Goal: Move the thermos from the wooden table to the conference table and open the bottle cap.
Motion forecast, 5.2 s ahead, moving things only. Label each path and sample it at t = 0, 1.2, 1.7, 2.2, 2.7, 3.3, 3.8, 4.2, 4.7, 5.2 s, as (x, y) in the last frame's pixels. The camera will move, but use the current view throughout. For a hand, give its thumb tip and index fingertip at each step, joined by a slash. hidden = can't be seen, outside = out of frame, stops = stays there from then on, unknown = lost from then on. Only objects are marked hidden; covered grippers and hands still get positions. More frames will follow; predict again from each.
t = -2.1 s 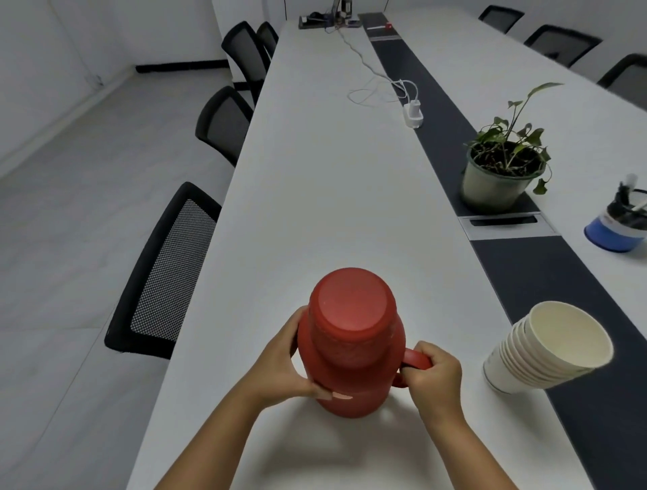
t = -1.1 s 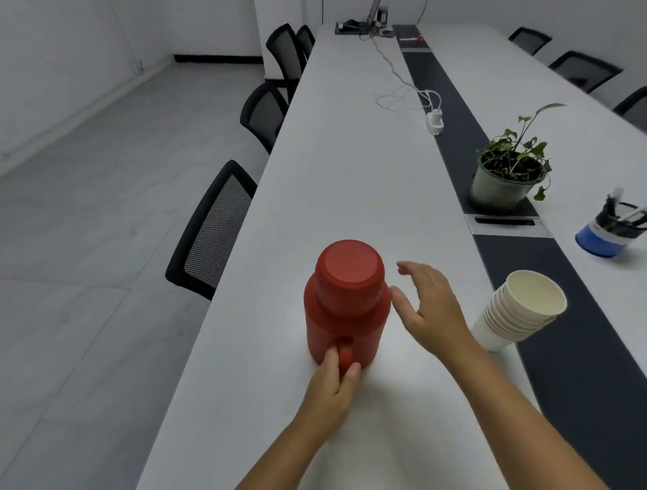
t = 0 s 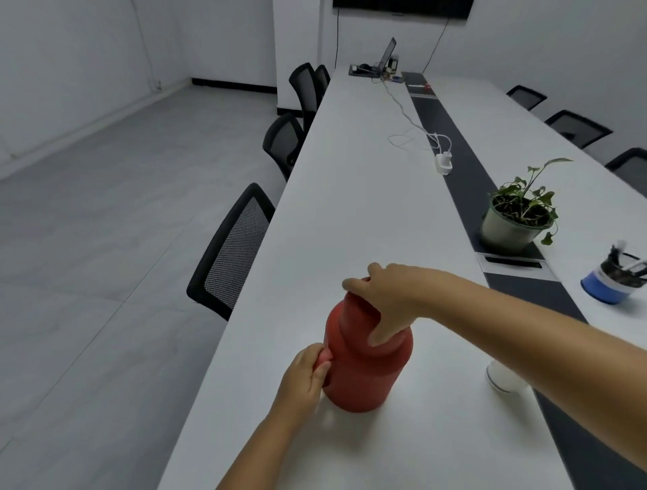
red thermos: (364, 361) (366, 362) (366, 363) (367, 353) (369, 351) (364, 356) (364, 361) (363, 356) (363, 341) (364, 328)
red cup-shaped thermos cap: (371, 320) (373, 321) (375, 320) (446, 320) (419, 322) (422, 311) stops
white thermos stopper: hidden hidden hidden (376, 307) (376, 307) (376, 307) (372, 301) (386, 295) (440, 369) (416, 360)
left hand: (327, 361)/(331, 361) (330, 361)/(336, 358) (331, 360)/(331, 357) (329, 361)/(341, 351) (336, 358)/(339, 352) (327, 361)/(332, 355) (329, 365)/(339, 359) (329, 365)/(340, 358) (340, 358)/(323, 353) (346, 344)/(332, 343)
right hand: (366, 337)/(341, 287) (384, 334)/(341, 288) (406, 330)/(347, 292) (433, 336)/(470, 307) (399, 335)/(435, 320) (403, 295)/(398, 289) (357, 296)/(381, 307) (384, 283)/(385, 280) (430, 376)/(451, 362) (407, 368)/(420, 366)

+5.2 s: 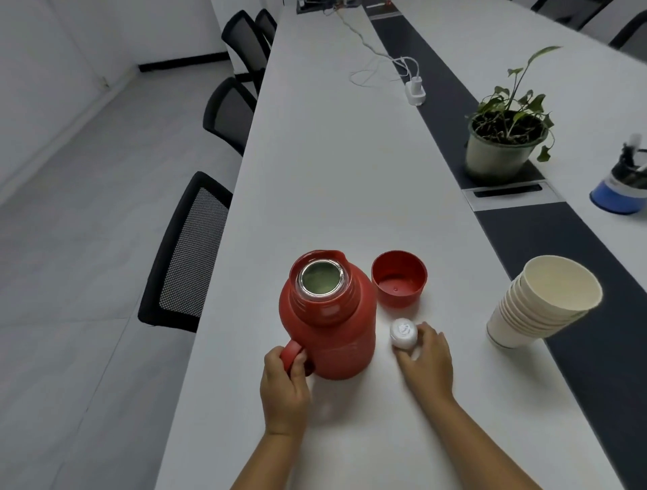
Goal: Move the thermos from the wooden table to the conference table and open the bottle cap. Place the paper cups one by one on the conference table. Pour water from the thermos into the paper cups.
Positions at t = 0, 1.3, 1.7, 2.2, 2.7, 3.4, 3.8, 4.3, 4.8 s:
red thermos: (330, 320) (332, 319) (332, 319) (332, 319) (332, 319) (332, 319) (332, 318) (367, 409) outside
white paper cup: (558, 289) (583, 295) outside outside outside stops
left hand: (302, 351)/(294, 347) (593, 327)/(550, 278) (595, 331)/(534, 280) outside/(278, 487) outside outside outside outside outside
right hand: (394, 347)/(409, 341) (580, 316)/(611, 319) outside outside/(390, 438) outside/(251, 447) (281, 461)/(301, 412) (287, 373)/(291, 389) (410, 473)/(418, 480) outside

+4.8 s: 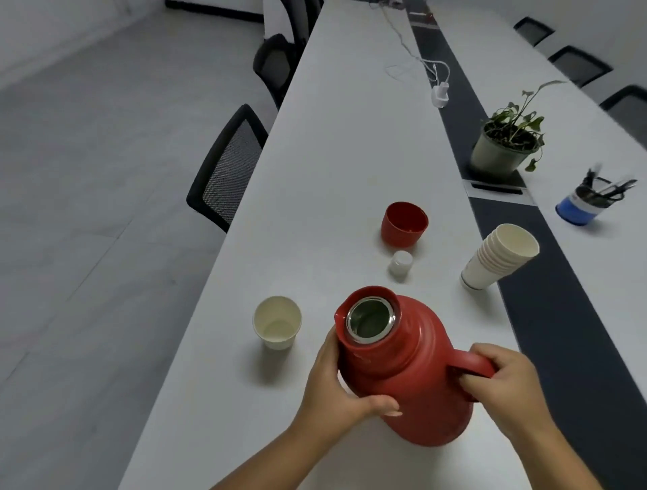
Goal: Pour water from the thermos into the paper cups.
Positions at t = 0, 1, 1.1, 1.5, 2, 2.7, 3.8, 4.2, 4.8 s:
red thermos: (404, 366) (374, 369) (376, 369) (372, 369) (369, 369) (372, 372) (368, 370) (367, 369) (364, 340)
left hand: (405, 417)/(371, 328) (327, 353)/(319, 331) (327, 349)/(320, 330) (318, 347)/(314, 328) (316, 349)/(314, 330) (320, 342)/(312, 333) (315, 350)/(313, 331) (320, 341)/(312, 332) (347, 329)/(326, 290)
right hand: (461, 384)/(474, 387) (372, 345)/(389, 343) (368, 343)/(386, 338) (366, 340)/(379, 335) (365, 337)/(384, 345) (365, 336)/(385, 342) (364, 334)/(385, 341) (363, 337)/(385, 342) (388, 334)/(408, 346)

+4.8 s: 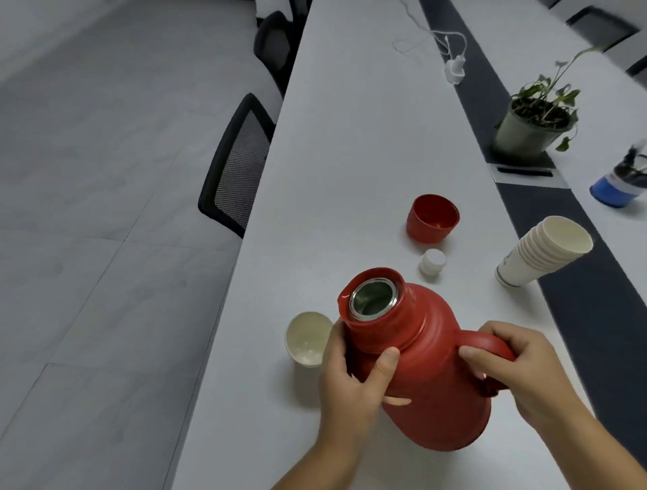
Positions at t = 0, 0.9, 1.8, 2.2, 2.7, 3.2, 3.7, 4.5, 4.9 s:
red thermos: (414, 359) (374, 212) (368, 213) stops
white paper cup: (563, 239) (563, 239) (563, 239) (563, 239) (560, 241) outside (533, 361) (295, 428) (290, 422)
left hand: (406, 356)/(371, 306) (387, 201)/(376, 160) (507, 271)/(503, 250) (595, 254)/(536, 216) (601, 256)/(555, 219) (595, 251)/(542, 209) (429, 417)/(408, 401) (238, 486)/(220, 472) (237, 427)/(226, 377)
right hand: (448, 357)/(473, 370) (404, 228)/(413, 233) (562, 259)/(577, 240) (583, 255)/(572, 245) (581, 245)/(569, 243) outside (548, 403)/(529, 330) (275, 474)/(288, 409) (366, 412)/(372, 365)

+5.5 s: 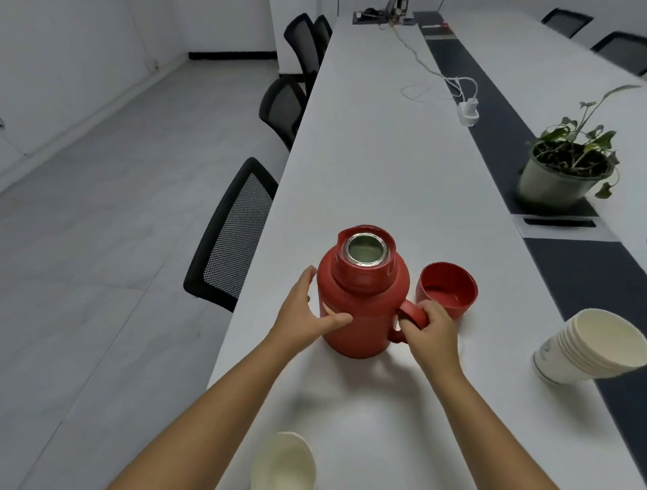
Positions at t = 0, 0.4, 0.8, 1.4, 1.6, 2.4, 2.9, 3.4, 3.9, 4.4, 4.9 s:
red thermos: (362, 297) (368, 321) (413, 481) outside outside outside outside outside outside outside outside
left hand: (356, 320)/(324, 266) (366, 362)/(347, 294) outside/(351, 425) outside outside outside outside outside outside outside outside
right hand: (399, 317)/(408, 326) (410, 346)/(420, 357) outside outside outside outside outside outside outside outside outside

